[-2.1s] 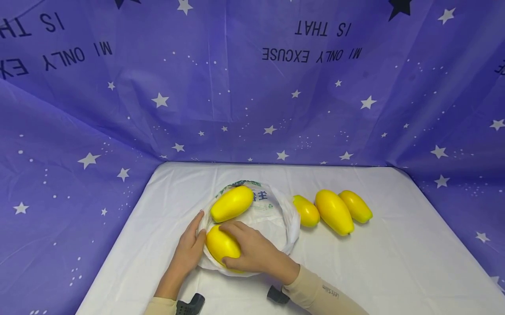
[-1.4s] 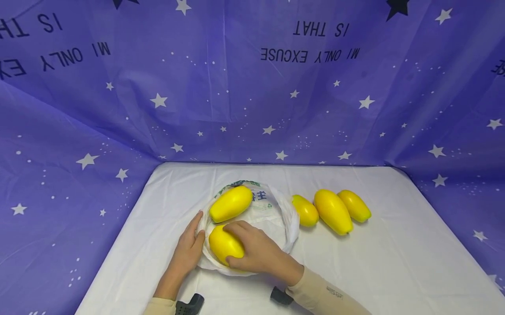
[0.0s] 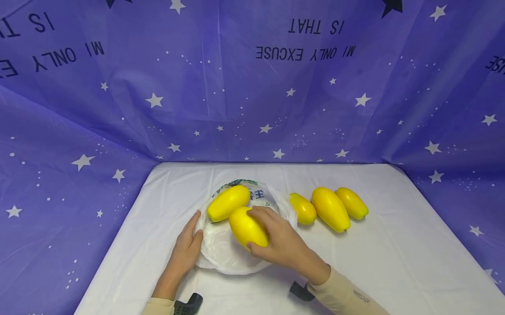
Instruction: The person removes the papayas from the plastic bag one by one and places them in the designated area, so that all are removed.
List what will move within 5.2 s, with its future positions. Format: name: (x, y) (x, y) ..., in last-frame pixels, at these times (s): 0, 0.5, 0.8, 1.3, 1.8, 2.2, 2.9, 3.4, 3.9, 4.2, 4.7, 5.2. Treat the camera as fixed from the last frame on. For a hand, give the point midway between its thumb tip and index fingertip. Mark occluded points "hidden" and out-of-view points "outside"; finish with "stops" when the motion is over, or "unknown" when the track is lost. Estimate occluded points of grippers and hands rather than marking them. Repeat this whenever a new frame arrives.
large yellow papaya: (249, 229) (262, 224) (268, 224) (277, 226) (287, 233) (298, 235) (315, 245) (319, 252) stops
right hand: (246, 230) (260, 224) (265, 224) (274, 225) (286, 230) (296, 233) (313, 239) (317, 244) (317, 245) (318, 241) (311, 228) (290, 217)

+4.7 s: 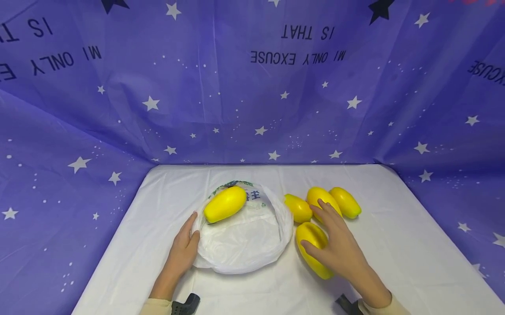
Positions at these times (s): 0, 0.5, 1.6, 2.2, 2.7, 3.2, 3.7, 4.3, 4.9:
right hand: (306, 226) (285, 215) (236, 194) (224, 197) (220, 202) (220, 205) (218, 204) (218, 208) (220, 213)

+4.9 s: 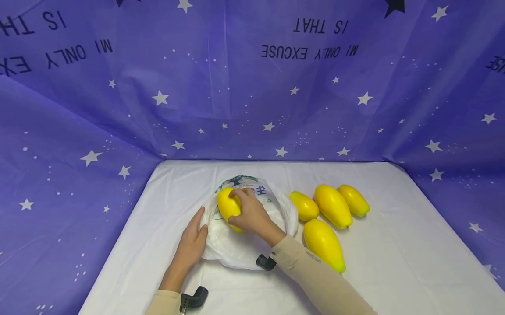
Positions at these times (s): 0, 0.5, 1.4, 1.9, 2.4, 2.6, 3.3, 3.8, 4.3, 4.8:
yellow papaya: (231, 209) (230, 209) (234, 209) (241, 207) (255, 204) (263, 204) (288, 202) (309, 205) (330, 210) (354, 222)
right hand: (228, 209) (224, 205) (228, 204) (237, 203) (250, 199) (258, 198) (285, 196) (307, 199) (329, 204) (352, 214)

